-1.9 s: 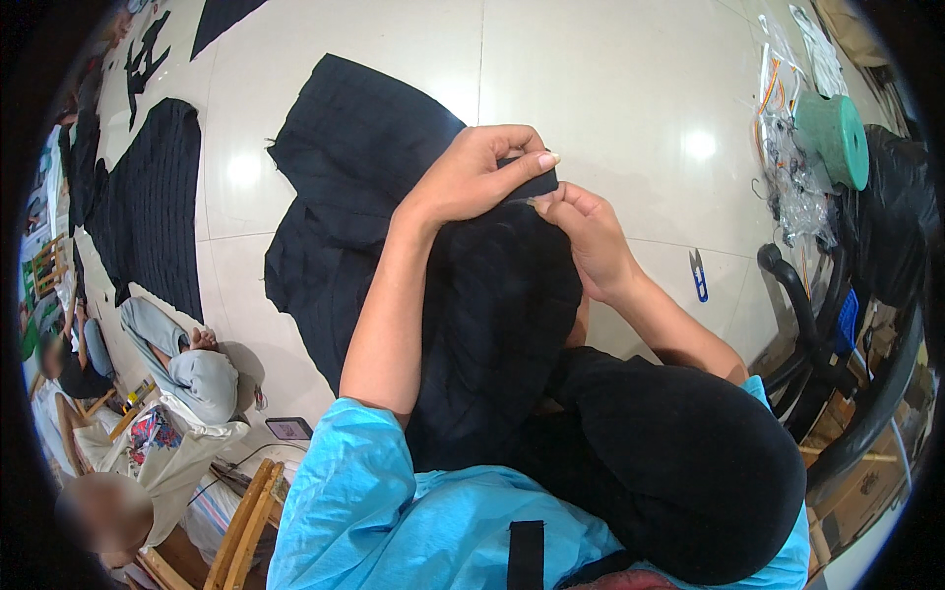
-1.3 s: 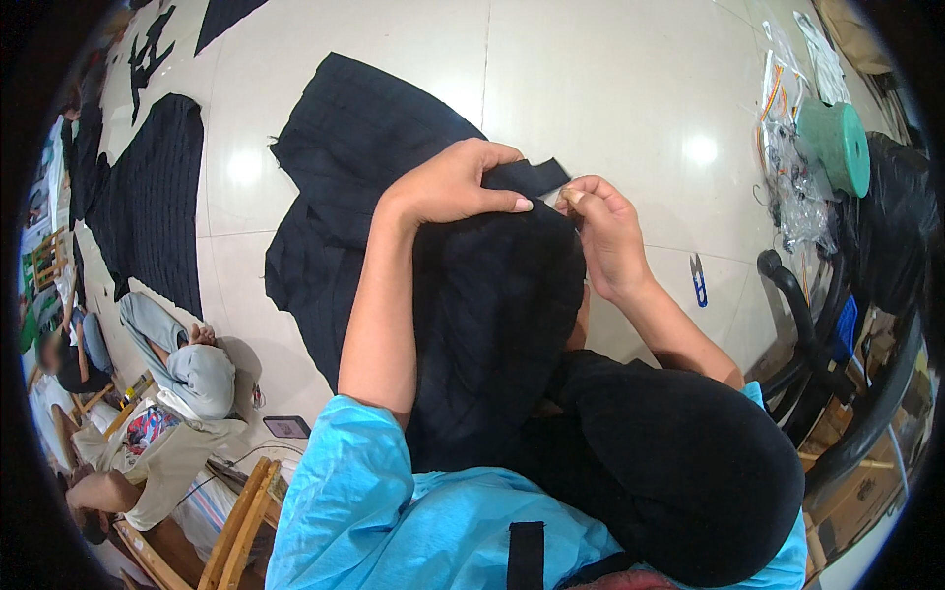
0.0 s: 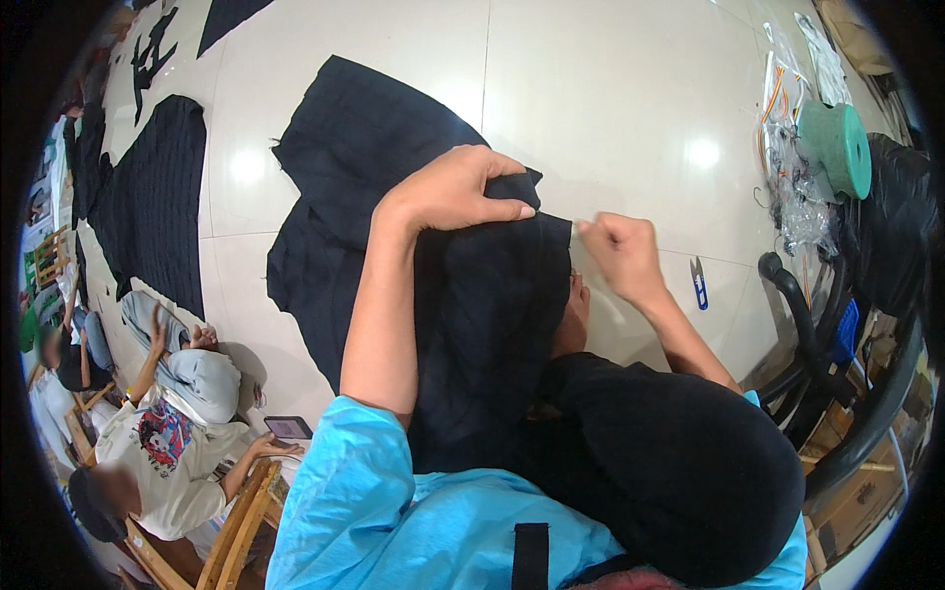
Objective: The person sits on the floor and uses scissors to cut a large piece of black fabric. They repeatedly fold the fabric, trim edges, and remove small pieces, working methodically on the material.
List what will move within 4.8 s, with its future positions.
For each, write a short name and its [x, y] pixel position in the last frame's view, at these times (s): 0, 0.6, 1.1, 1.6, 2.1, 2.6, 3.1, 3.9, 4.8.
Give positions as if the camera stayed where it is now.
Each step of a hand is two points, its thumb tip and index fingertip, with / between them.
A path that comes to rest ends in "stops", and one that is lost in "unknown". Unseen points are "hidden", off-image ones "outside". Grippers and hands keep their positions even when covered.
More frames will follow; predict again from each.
large black pleated fabric: [434, 265] [437, 268] [441, 269] [379, 259] [397, 256] [436, 273] [427, 276] [412, 252] [404, 251]
left hand: [529, 217]/[516, 178] [542, 221]/[532, 178] [547, 225]/[544, 193] [550, 222]/[549, 184] [554, 220]/[556, 185] [524, 226]/[520, 186] [511, 213]/[502, 181] [587, 263]/[577, 210] [568, 229]/[567, 211]
right hand: [582, 229]/[601, 251] [573, 190]/[581, 200] [643, 256]/[668, 281] [573, 187]/[585, 196] [683, 261]/[701, 281] [625, 188]/[625, 196] [617, 238]/[642, 256] [634, 213]/[633, 224] [589, 231]/[596, 225]

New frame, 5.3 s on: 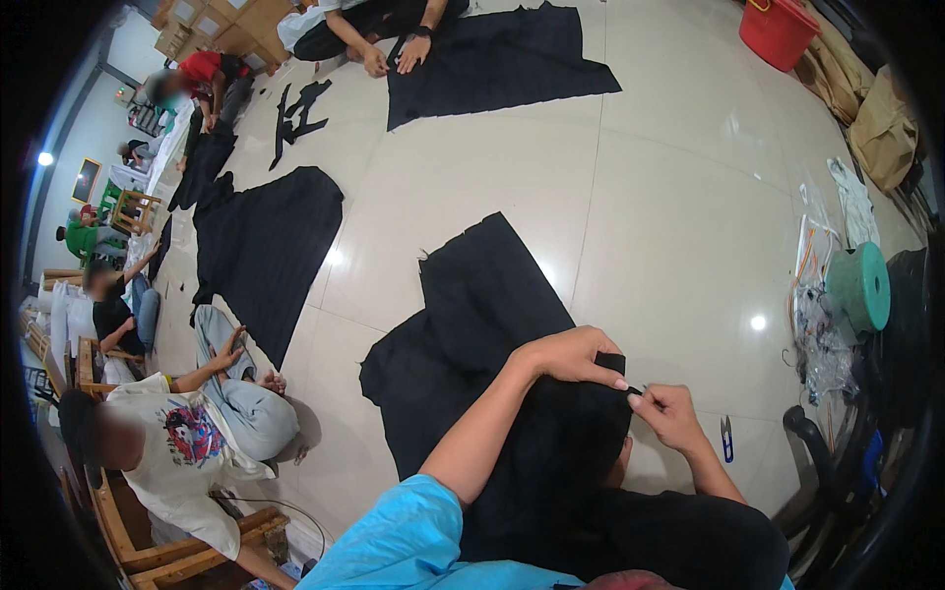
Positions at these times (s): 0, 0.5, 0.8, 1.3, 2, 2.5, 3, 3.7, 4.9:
large black pleated fabric: [490, 369] [486, 363] [485, 363] [484, 362] [482, 365] [493, 381] [516, 389] [533, 390] [524, 392]
left hand: [621, 387]/[607, 379] [615, 392]/[612, 376] [604, 374]/[600, 355] [611, 375]/[610, 358] [611, 360]/[609, 346] [572, 345]/[562, 337] [587, 335]/[574, 324] [609, 340]/[594, 336] [615, 312]/[612, 321]
right hand: [634, 402]/[652, 415] [687, 373]/[698, 382] [682, 347]/[691, 358] [657, 353]/[662, 356] [643, 378]/[661, 405] [725, 402]/[729, 423] [756, 304]/[750, 306] [856, 283]/[866, 268] [581, 369]/[589, 367]

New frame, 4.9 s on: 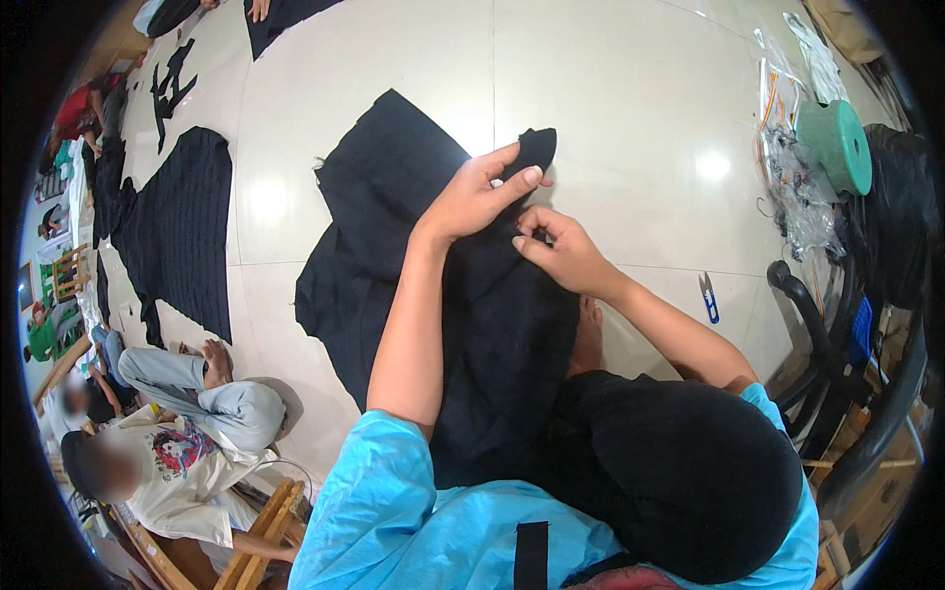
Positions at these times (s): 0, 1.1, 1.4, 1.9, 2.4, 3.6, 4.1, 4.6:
left hand: [539, 169]/[542, 180] [528, 208]/[524, 206] [532, 216]/[520, 217] [538, 203]/[537, 201] [539, 205]/[538, 203] [542, 206]/[537, 207] [542, 206]/[535, 207] [542, 218]/[528, 217]
right hand: [518, 244]/[527, 239] [544, 232]/[537, 231] [543, 230]/[534, 230] [546, 226]/[539, 226] [551, 220]/[546, 226] [551, 224]/[545, 231] [555, 222]/[551, 228] [582, 203]/[575, 206]

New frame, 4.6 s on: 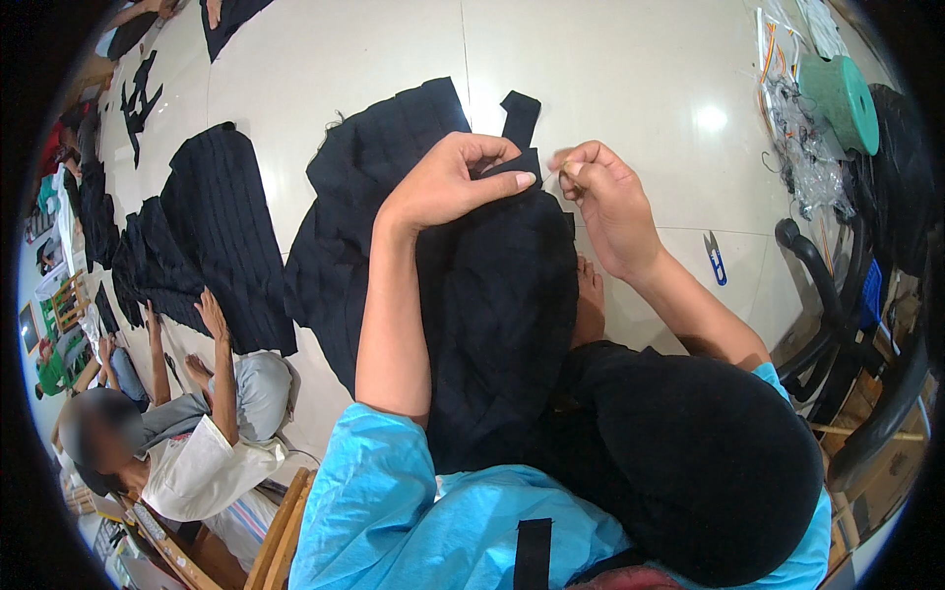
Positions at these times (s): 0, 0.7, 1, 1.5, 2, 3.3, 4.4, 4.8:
large black pleated fabric: [446, 280] [445, 279] [440, 280] [439, 264] [439, 259] [435, 280] [432, 279] [427, 279]
left hand: [529, 184]/[513, 183] [534, 198]/[521, 172] [528, 192]/[514, 171] [531, 198]/[513, 179] [522, 201]/[504, 186] [533, 205]/[520, 177] [529, 191]/[514, 174] [509, 210]/[484, 187]
right hand: [572, 165]/[565, 168] [602, 158]/[602, 160] [622, 159]/[624, 164] [552, 212]/[566, 199] [611, 215]/[630, 225] [641, 150]/[631, 171] [655, 203]/[655, 216] [587, 143]/[589, 157]

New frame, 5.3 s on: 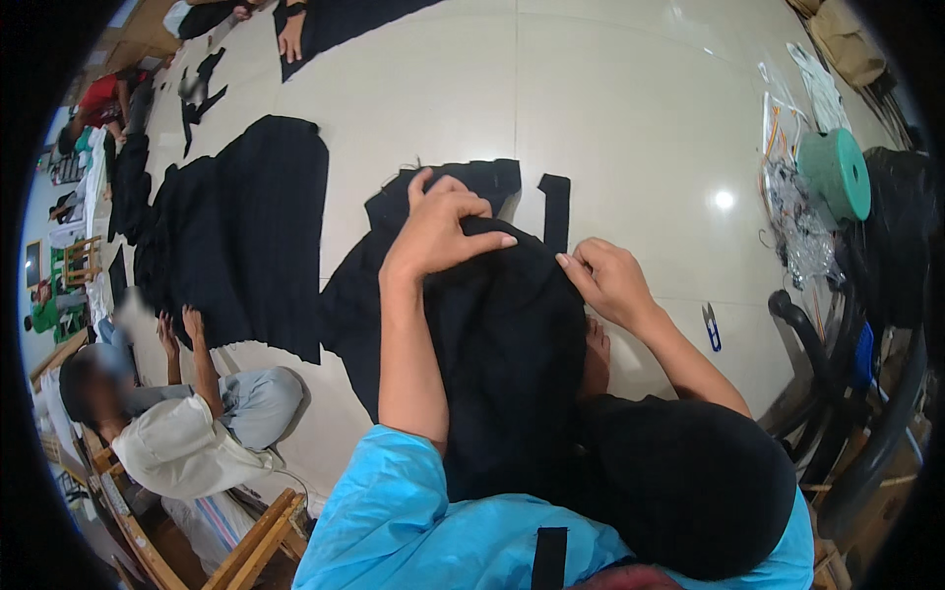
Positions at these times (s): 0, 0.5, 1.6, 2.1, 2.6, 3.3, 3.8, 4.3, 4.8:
left hand: [509, 245]/[482, 226] [503, 205]/[475, 219] [523, 225]/[511, 212] [527, 235]/[512, 222] [552, 253]/[529, 236] [548, 264]/[534, 237] [528, 240]/[510, 221] [516, 200]/[495, 211] [534, 220]/[518, 222]
right hand: [566, 258]/[586, 269] [607, 272]/[631, 294] [584, 255]/[604, 259] [681, 296]/[697, 319] [654, 235]/[658, 230] [622, 203]/[602, 212] [585, 262]/[608, 269] [594, 256]/[625, 276] [684, 310]/[701, 325]

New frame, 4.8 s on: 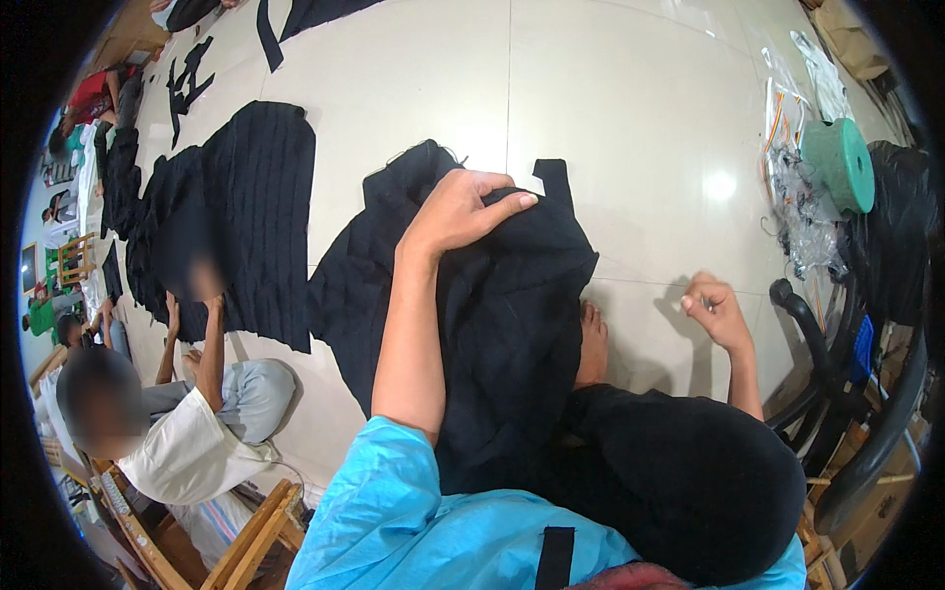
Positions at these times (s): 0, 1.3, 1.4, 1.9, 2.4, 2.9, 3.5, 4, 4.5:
large black pleated fabric: [458, 313] [456, 322] [454, 319] [433, 325] [447, 324] [455, 335] [456, 325] stops
left hand: [528, 203]/[512, 205] [511, 231]/[470, 214] [509, 228]/[467, 213] [457, 199]/[411, 202] [414, 200]/[391, 190] [500, 233]/[471, 217] [501, 217]/[484, 211] [504, 215]/[482, 211] [502, 198]/[481, 214]
right hand: [685, 299]/[702, 315] [636, 259]/[665, 272] [637, 258]/[666, 273] [723, 313]/[740, 331] [690, 230]/[696, 231] [714, 174]/[727, 172] [797, 178]/[792, 164] [807, 175]/[798, 147] [817, 165]/[811, 146]

